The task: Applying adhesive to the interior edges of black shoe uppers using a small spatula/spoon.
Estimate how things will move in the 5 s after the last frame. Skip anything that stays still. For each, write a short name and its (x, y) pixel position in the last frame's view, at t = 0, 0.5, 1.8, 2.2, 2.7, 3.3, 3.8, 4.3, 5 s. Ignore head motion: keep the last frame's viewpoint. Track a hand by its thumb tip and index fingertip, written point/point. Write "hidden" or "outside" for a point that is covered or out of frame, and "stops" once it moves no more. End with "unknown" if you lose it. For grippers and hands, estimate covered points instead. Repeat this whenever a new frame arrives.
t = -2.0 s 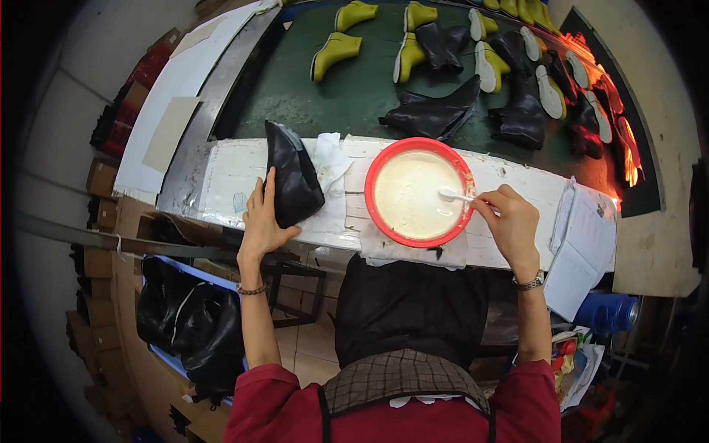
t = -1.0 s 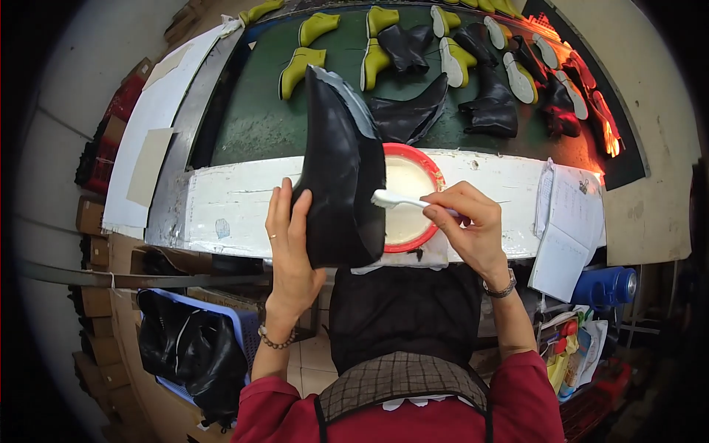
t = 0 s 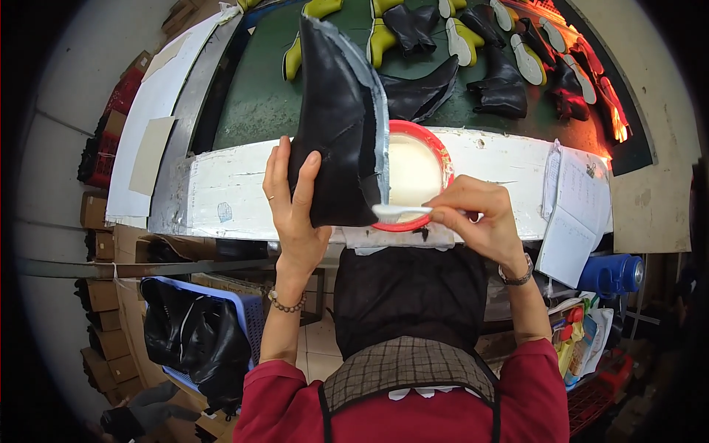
white and purple toothbrush: (410, 210) (447, 162) (413, 173) (403, 186) (387, 183) (486, 129) (403, 71) (425, 77) (475, 116)
black shoe upper: (341, 133) (310, 198) (368, 235) (392, 251) (384, 246) (332, 75) (354, 87) stops
black shoe upper: hidden hidden hidden hidden hidden (205, 361) (205, 361) (205, 361) (259, 262)
left hand: (325, 196)/(311, 152) (278, 256)/(286, 230) (311, 283)/(323, 236) (333, 291)/(355, 253) (324, 287)/(345, 256) (318, 95)/(312, 73) (326, 126)/(312, 100) (208, 335)/(187, 321) (255, 288)/(252, 259)
right hand: (434, 216)/(434, 206) (463, 170)/(468, 163) (430, 172)/(430, 159) (426, 180)/(424, 165) (409, 181)/(408, 160) (486, 148)/(481, 152) (405, 107)/(421, 81) (435, 94)/(432, 72) (471, 149)/(466, 132)

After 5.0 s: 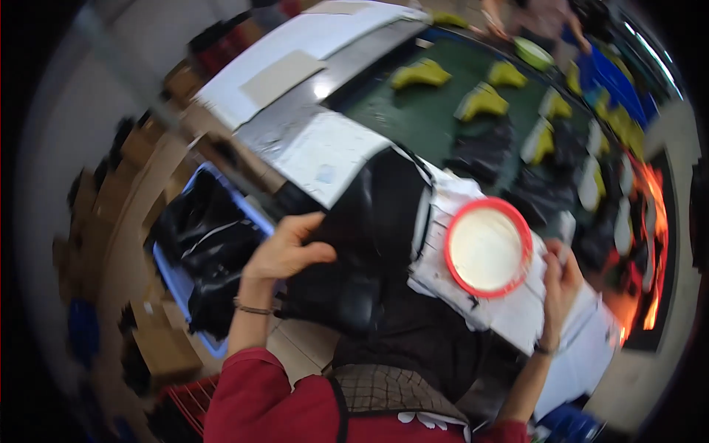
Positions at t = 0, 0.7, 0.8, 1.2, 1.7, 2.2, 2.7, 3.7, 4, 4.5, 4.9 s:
white and purple toothbrush: (564, 235) (493, 260) (514, 258) (515, 273) (510, 264) (503, 256) (522, 261) (531, 258) (513, 243) (522, 244) (503, 261)
black shoe upper: (360, 238) (423, 334) (413, 328) (430, 278) (443, 281) (434, 272) (386, 172) (427, 163) (477, 196) (481, 203) (492, 192)
left hand: (336, 256)/(344, 231) (426, 352)/(444, 306) (413, 337)/(425, 310) (427, 286)/(426, 271) (442, 276)/(446, 263) (430, 264)/(443, 245) (393, 159)/(378, 129) (358, 197)/(389, 151) (406, 222)/(434, 178) (416, 227)/(438, 192) (434, 219)/(453, 182)
right hand: (547, 257)/(550, 243) (472, 289)/(478, 289) (512, 271)/(519, 267) (523, 283)/(527, 278) (521, 272)/(526, 263) (516, 264)/(519, 255) (531, 268)/(533, 263) (535, 271)/(537, 266) (520, 255)/(524, 248) (530, 258)/(537, 249) (513, 274)/(521, 265)

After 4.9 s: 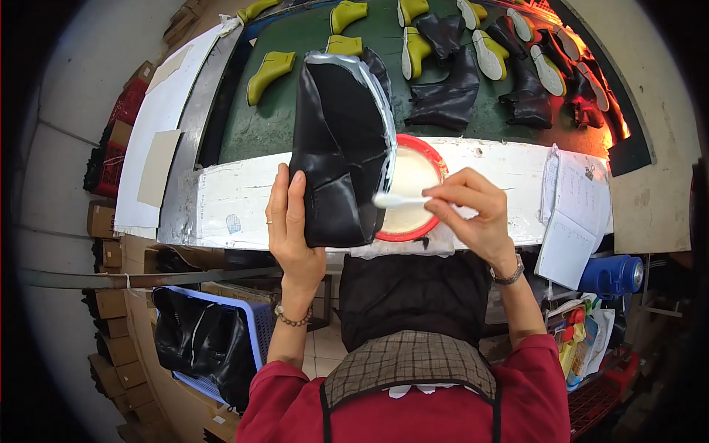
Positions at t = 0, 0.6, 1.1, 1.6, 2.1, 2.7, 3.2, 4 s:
white and purple toothbrush: (410, 200) (430, 157) (441, 189) (426, 206) (403, 198) (381, 205) (382, 188) (482, 140)
black shoe upper: (343, 153) (351, 149) (328, 228) (327, 224) (374, 252) (385, 253) (374, 235) (350, 23)
left hand: (319, 209)/(301, 172) (322, 206)/(288, 172) (280, 233)/(280, 213) (273, 225)/(272, 213) (325, 240)/(328, 223) (340, 259)/(350, 238) (334, 258)/(344, 238) (346, 52)/(345, 54)
right hand: (431, 205)/(431, 192) (449, 171)/(450, 157) (458, 191)/(463, 186) (449, 205)/(450, 191) (430, 195)/(428, 181) (414, 200)/(411, 184) (414, 176)/(413, 165) (480, 166)/(479, 166)

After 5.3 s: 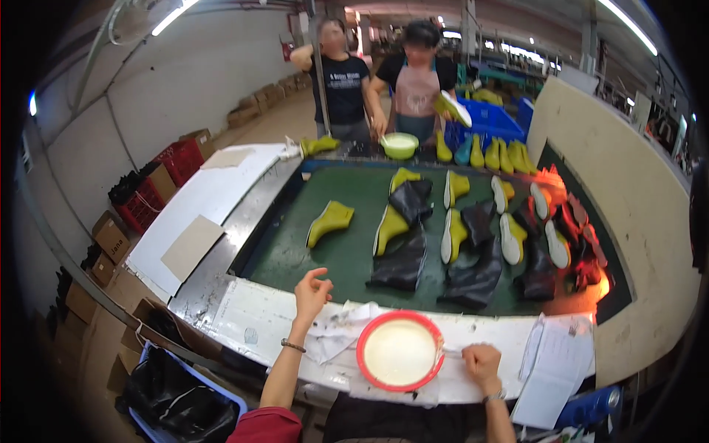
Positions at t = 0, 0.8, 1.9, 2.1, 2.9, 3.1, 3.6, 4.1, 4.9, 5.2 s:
black shoe upper: (411, 200) (397, 206) (379, 240) (380, 235) (423, 197) (433, 198) stops
left hand: (329, 281)/(327, 272) (339, 279)/(337, 287) (296, 212)/(326, 189) (273, 224)/(300, 200) (324, 315)/(291, 301) (325, 316)/(292, 301) (325, 316)/(293, 297) (325, 307)/(300, 291) (287, 315)/(296, 315) (281, 315)/(294, 319)
right hand: (465, 351)/(465, 357) (412, 204)/(426, 210) (404, 235)/(398, 236) (409, 231)/(404, 231) (441, 206)/(452, 198) (443, 210)/(452, 195) (636, 322)/(666, 305) unknown

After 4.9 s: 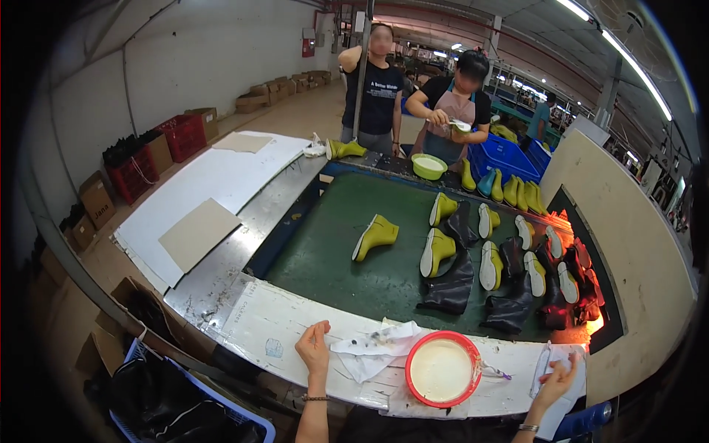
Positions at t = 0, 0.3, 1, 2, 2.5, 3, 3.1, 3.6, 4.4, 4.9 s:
black shoe upper: hidden hidden hidden hidden hidden outside outside (201, 434) (240, 425) (310, 339)
left hand: (317, 325)/(324, 324) (307, 323)/(318, 329) (303, 309)/(311, 308) (319, 324)/(321, 321) (300, 319)/(314, 321) (344, 322)/(346, 325) (340, 340)/(351, 352) outside/(190, 430) (233, 436)/(217, 415) (317, 338)/(283, 300)
right hand: (561, 364)/(573, 354) (512, 374)/(512, 375) (499, 382)/(495, 392) (520, 334)/(512, 352) (514, 334)/(510, 344) (518, 330)/(515, 332) (517, 329)/(514, 331) (519, 328)/(514, 328) (516, 330)/(512, 330) (516, 340)/(513, 337)

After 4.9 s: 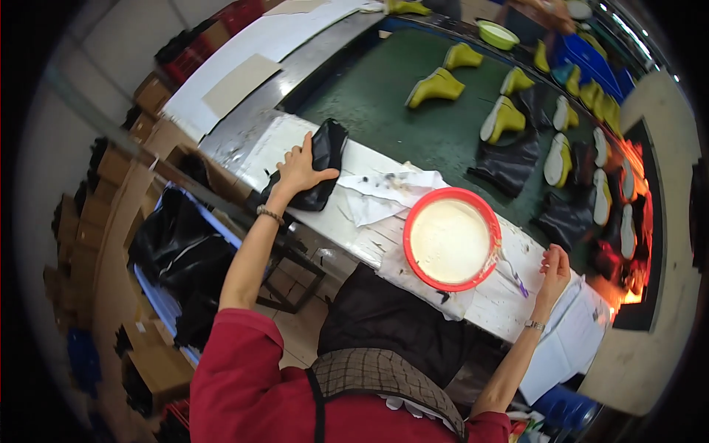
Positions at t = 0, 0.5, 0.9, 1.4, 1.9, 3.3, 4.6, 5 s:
white and purple toothbrush: (514, 275) (499, 257) (491, 250) (487, 254) (467, 227) (489, 228) (475, 260) (473, 257)
black shoe upper: (316, 168) (335, 191) (392, 250) (414, 259) (405, 273) (436, 206) (472, 173) (468, 157)
left hand: (333, 175)/(306, 133) (325, 181)/(321, 161) (388, 244)/(390, 222) (406, 245)/(410, 221) (397, 261)/(410, 234) (364, 253)/(398, 215) (410, 219)/(423, 169) (423, 209)/(420, 161)
right hand: (550, 251)/(548, 246) (508, 273)/(513, 262) (502, 268)/(505, 263) (496, 262)/(501, 251) (490, 238)/(492, 227) (501, 248)/(505, 239) (488, 274)/(498, 263) (487, 271)/(498, 260)

